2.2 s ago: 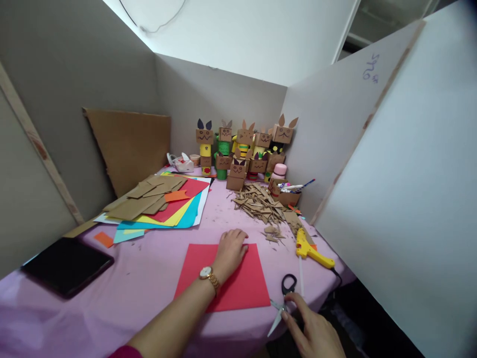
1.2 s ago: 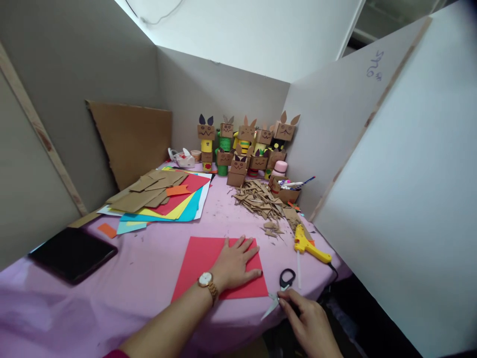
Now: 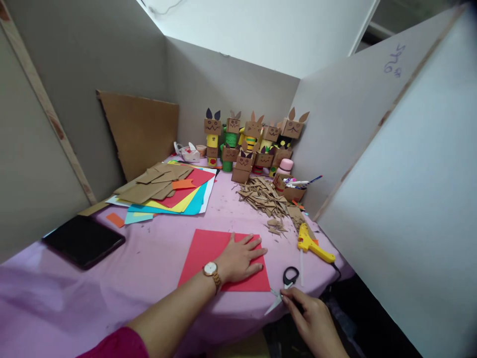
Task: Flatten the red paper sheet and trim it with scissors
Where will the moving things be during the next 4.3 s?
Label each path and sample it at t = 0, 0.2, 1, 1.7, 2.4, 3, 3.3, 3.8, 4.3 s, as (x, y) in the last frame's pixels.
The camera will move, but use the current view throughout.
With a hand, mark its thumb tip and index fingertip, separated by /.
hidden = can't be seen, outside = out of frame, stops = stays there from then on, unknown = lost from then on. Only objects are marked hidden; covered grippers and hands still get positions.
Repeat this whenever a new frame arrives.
black-handled scissors: (284, 291) (282, 291) (279, 295) (274, 298) (271, 291) (270, 289) (270, 288) (269, 290) (265, 292)
left hand: (265, 268)/(270, 251) (265, 268)/(269, 251) (265, 268)/(269, 251) (260, 267)/(265, 250) (251, 265)/(255, 250) (253, 287)/(260, 257) (253, 273)/(260, 258) unknown
right hand: (285, 297)/(278, 297) (284, 296)/(277, 295) (279, 298)/(272, 299) (274, 300)/(268, 302) (272, 293)/(264, 296) (272, 293)/(265, 296) (272, 292)/(266, 297) (271, 294)/(263, 298) (267, 297)/(257, 297)

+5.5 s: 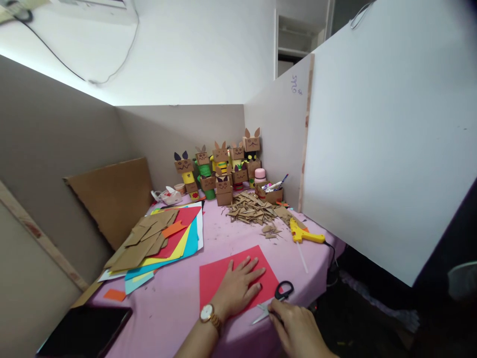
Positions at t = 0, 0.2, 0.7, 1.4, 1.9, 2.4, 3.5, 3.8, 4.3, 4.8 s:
black-handled scissors: (274, 307) (275, 310) (268, 310) (265, 312) (266, 313) (265, 315) (262, 315) (261, 319) (253, 322) (252, 328)
right hand: (277, 315)/(271, 319) (276, 317)/(270, 320) (272, 318)/(266, 321) (269, 318)/(263, 322) (269, 320)/(263, 326) (269, 321)/(262, 326) (267, 323)/(261, 327) (268, 326)/(260, 330) (261, 328)/(254, 332) (257, 333)/(250, 338)

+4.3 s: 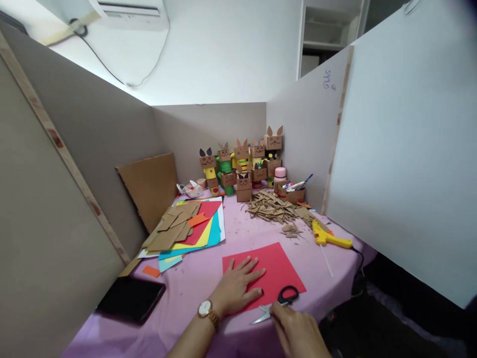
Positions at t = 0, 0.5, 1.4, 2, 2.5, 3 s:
black-handled scissors: (274, 311) (273, 317) (264, 318) (261, 317) (259, 320) (254, 320)
right hand: (282, 318)/(275, 321) (277, 322)/(271, 325) (270, 325)/(262, 327) (268, 325)/(259, 326) (266, 327)/(257, 328) (260, 328)/(253, 329)

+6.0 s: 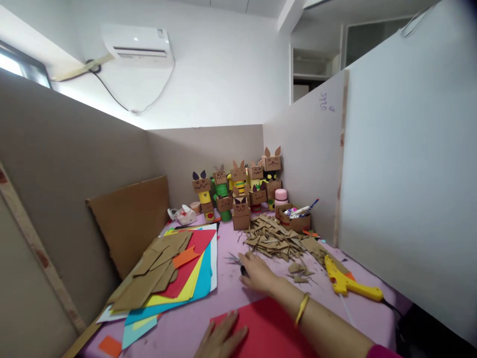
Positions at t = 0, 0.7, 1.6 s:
red paper sheet: (261, 333) (258, 352) outside
left hand: outside/(245, 326) (233, 347)/(221, 309) (238, 356)/(225, 307)
right hand: (242, 279)/(238, 255) (287, 326)/(286, 300) (285, 329)/(279, 312)

